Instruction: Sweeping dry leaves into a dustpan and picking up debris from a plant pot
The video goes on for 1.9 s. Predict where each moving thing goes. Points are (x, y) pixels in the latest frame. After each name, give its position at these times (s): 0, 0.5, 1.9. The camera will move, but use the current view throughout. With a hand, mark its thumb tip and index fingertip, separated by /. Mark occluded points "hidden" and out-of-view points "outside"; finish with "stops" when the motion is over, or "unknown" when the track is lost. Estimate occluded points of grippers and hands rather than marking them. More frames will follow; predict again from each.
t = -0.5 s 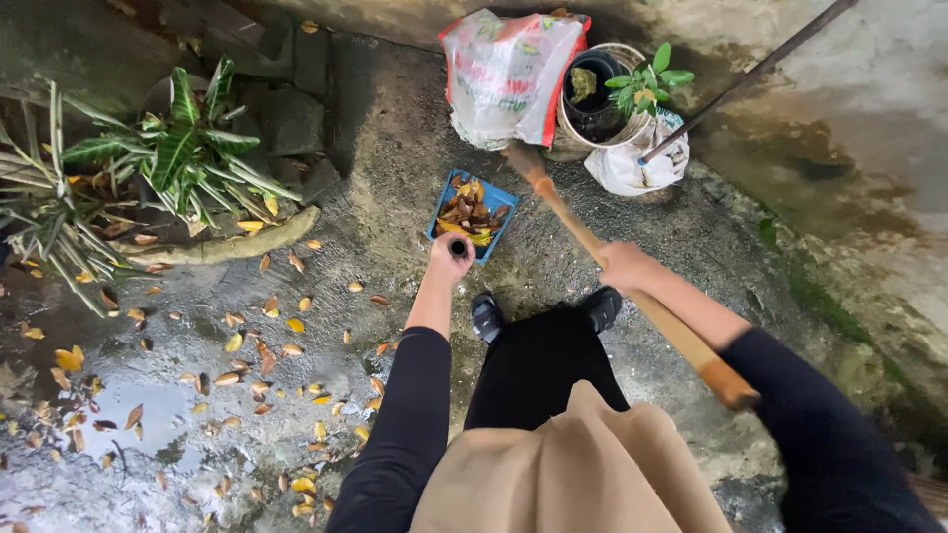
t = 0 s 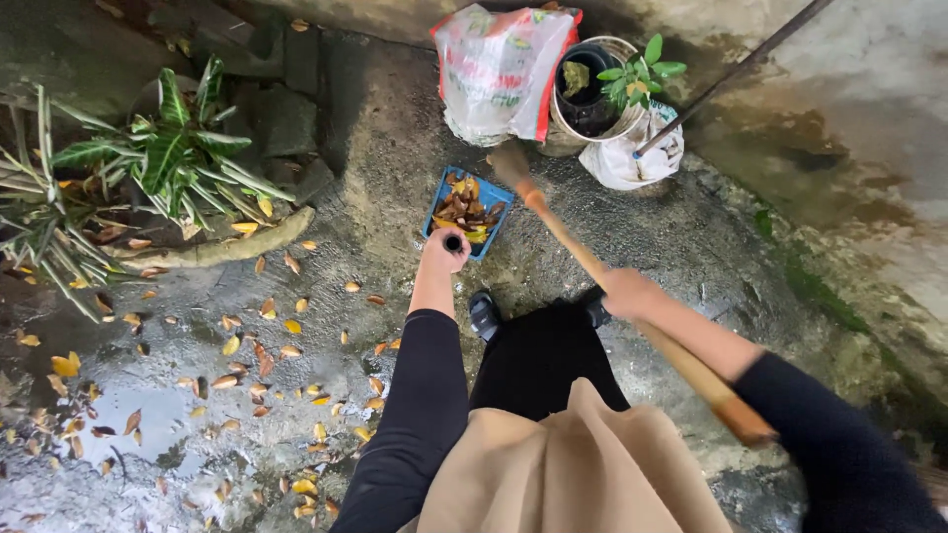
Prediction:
wooden-handled stick broom: (622, 290) (621, 314) (599, 290)
right hand: (606, 301)/(595, 271) (629, 337)/(621, 299) (622, 334)/(617, 306)

